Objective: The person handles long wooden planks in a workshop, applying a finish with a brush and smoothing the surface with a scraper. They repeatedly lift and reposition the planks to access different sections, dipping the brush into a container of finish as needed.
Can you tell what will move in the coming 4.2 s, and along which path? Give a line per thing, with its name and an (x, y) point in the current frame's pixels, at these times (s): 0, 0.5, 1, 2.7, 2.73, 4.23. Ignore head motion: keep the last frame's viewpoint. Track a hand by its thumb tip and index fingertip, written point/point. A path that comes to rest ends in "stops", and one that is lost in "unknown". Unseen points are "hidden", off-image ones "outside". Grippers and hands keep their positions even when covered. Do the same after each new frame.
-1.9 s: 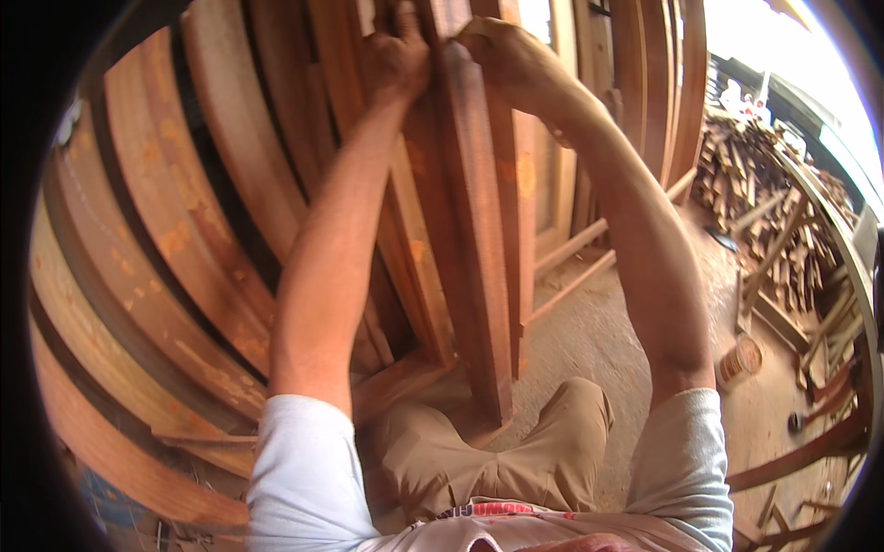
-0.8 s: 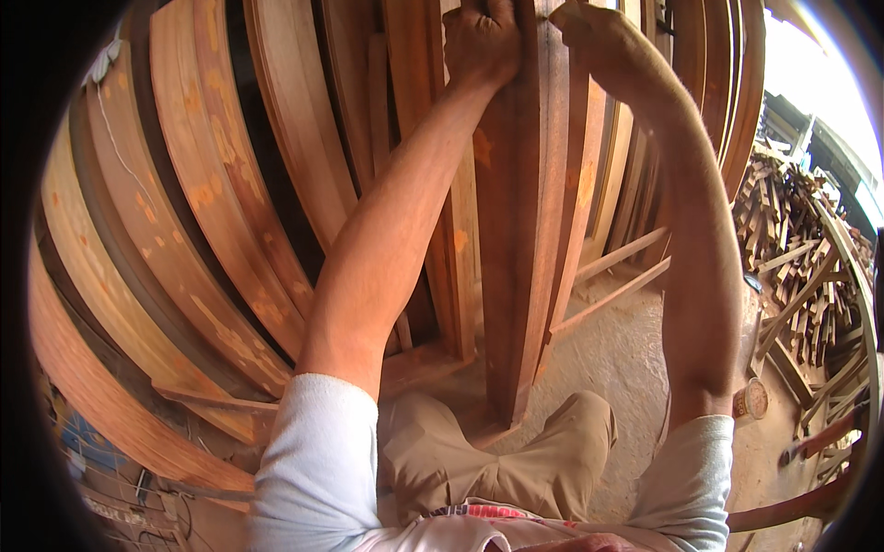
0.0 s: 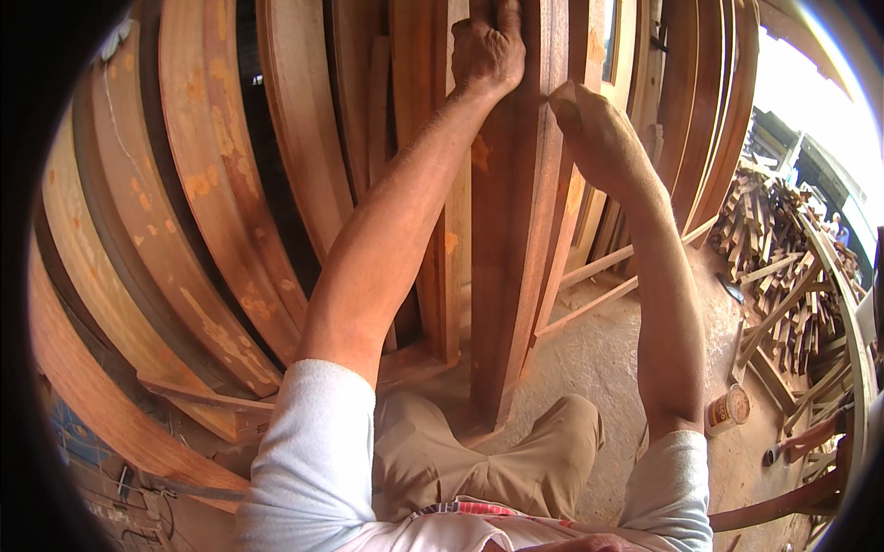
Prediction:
metal putty scraper: (547, 98) (549, 135) (586, 182) (527, 290) (524, 289) (529, 264)
left hand: outside (516, 6)/(491, 10) (510, 7)/outside outside/(451, 8) outside/(451, 8) outside
right hand: (562, 101)/(567, 109) (560, 148)/(560, 145) (585, 208)/(583, 173) (527, 318)/(534, 288) (524, 317)/(530, 286) (547, 290)/(542, 253)

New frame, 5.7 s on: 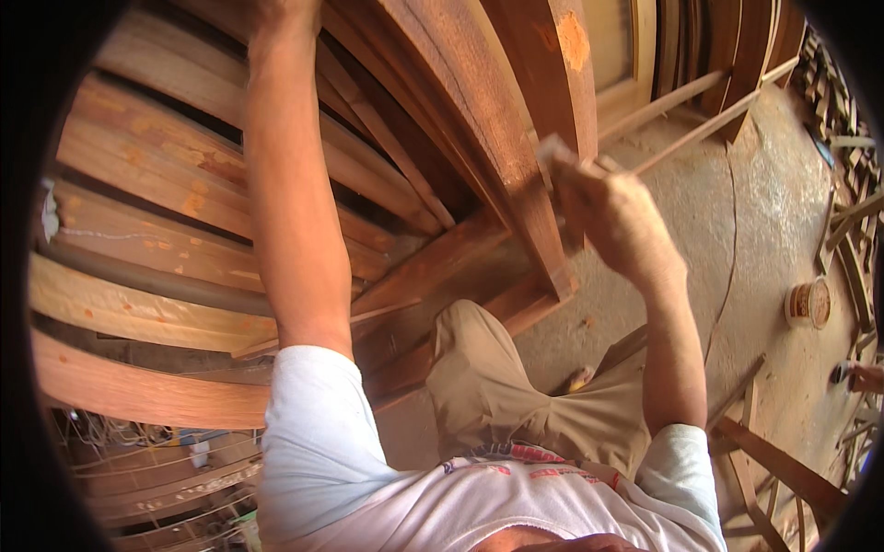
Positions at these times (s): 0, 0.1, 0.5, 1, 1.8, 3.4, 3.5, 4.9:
metal putty scraper: (555, 155) (564, 208) (600, 312) hidden hidden hidden hidden hidden
right hand: (587, 191)/(576, 165) (581, 226)/(570, 206) (597, 336)/(595, 307) unknown

